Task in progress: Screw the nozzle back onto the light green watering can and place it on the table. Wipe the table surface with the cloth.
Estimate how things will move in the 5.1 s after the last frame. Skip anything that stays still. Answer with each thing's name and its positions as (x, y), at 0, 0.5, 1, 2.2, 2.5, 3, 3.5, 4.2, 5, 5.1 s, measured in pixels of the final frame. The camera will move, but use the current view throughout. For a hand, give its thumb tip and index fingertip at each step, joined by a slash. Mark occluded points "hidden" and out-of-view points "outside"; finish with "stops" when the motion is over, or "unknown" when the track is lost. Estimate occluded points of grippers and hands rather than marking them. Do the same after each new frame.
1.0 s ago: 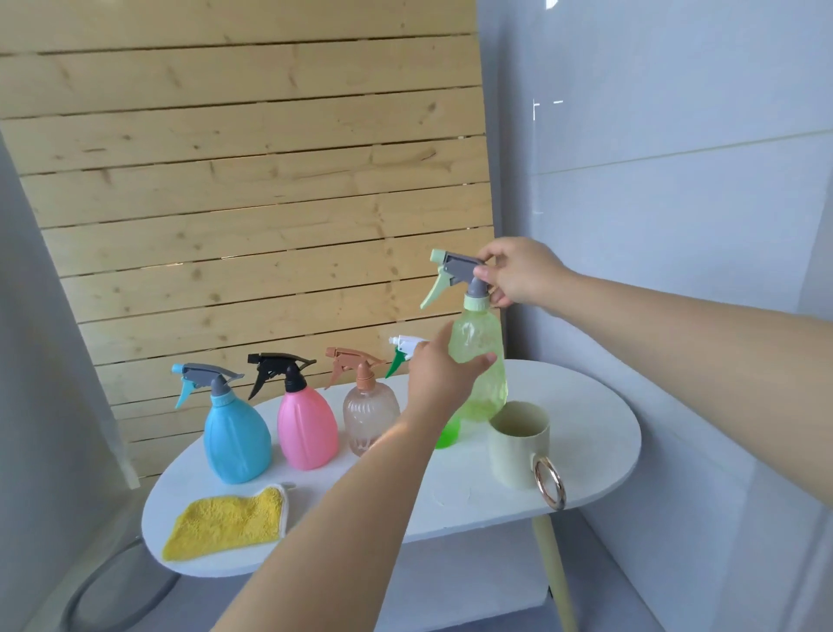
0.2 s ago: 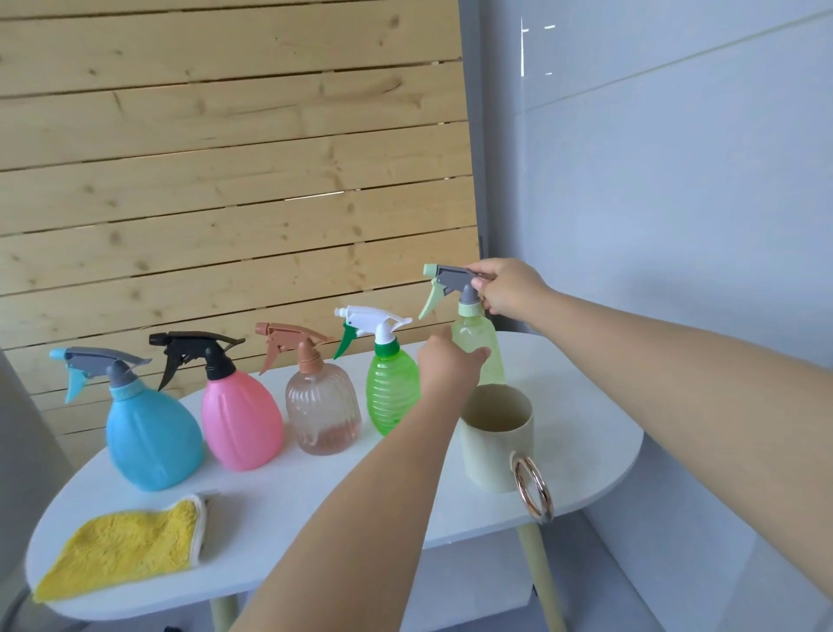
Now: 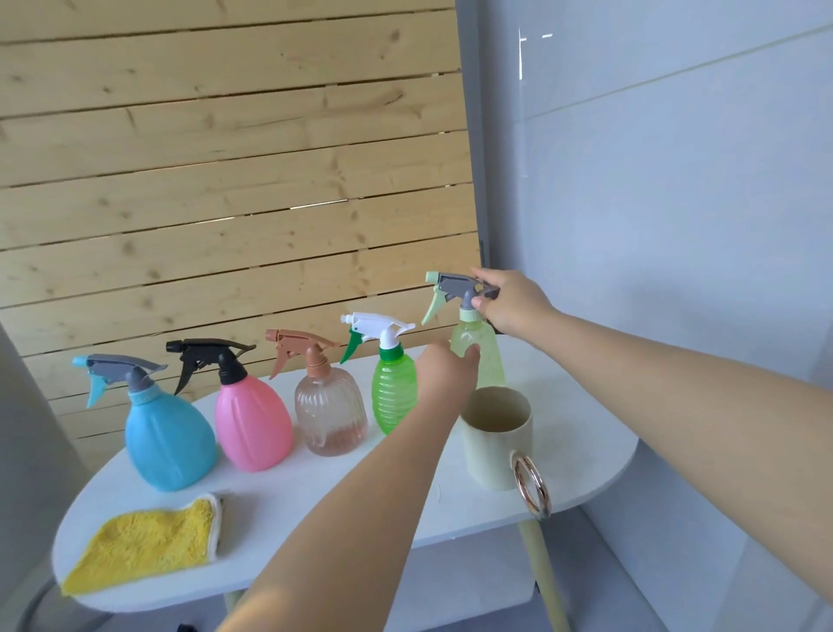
yellow cloth: (147, 545) (147, 545) (136, 534) (325, 491) (401, 476) (401, 470) (548, 439) (419, 464) (222, 499) (191, 501)
cream mug with ring handle: (497, 438) (497, 438) (497, 438) (497, 438) (497, 438) (502, 435) (614, 394) (509, 433) (479, 432) (479, 432)
left hand: (472, 342)/(447, 344) (313, 477)/(311, 455) (218, 514)/(184, 485) (358, 508)/(358, 453) (436, 492)/(429, 441) (428, 489)/(411, 433) (576, 462)/(559, 410) (435, 479)/(430, 433) (236, 506)/(237, 465) (207, 509)/(209, 469)
right hand: (476, 293)/(470, 266) (365, 435)/(361, 411) (306, 504)/(312, 509) (439, 488)/(422, 475) (501, 463)/(510, 440) (529, 434)/(537, 439) (657, 397)/(656, 402) (541, 435)/(542, 440) (379, 490)/(389, 465) (370, 501)/(383, 476)

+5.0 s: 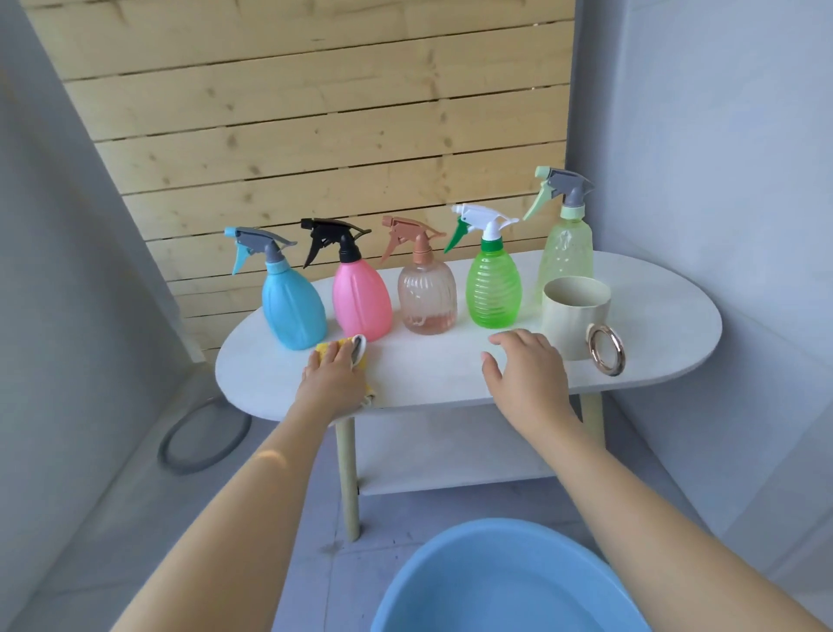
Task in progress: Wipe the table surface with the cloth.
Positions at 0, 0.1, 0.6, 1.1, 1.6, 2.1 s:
yellow cloth: (345, 357) (319, 356) (342, 361) (286, 364) (361, 364) (281, 364)
left hand: (353, 365)/(349, 336) (331, 365)/(326, 337) (363, 379)/(360, 344) (311, 383)/(296, 349) (393, 390)/(381, 346) (320, 348)/(289, 349)
right hand: (488, 352)/(493, 336) (478, 362)/(484, 347) (465, 383)/(473, 367) (468, 384)/(473, 369) (472, 394)/(473, 372) (449, 347)/(456, 344)

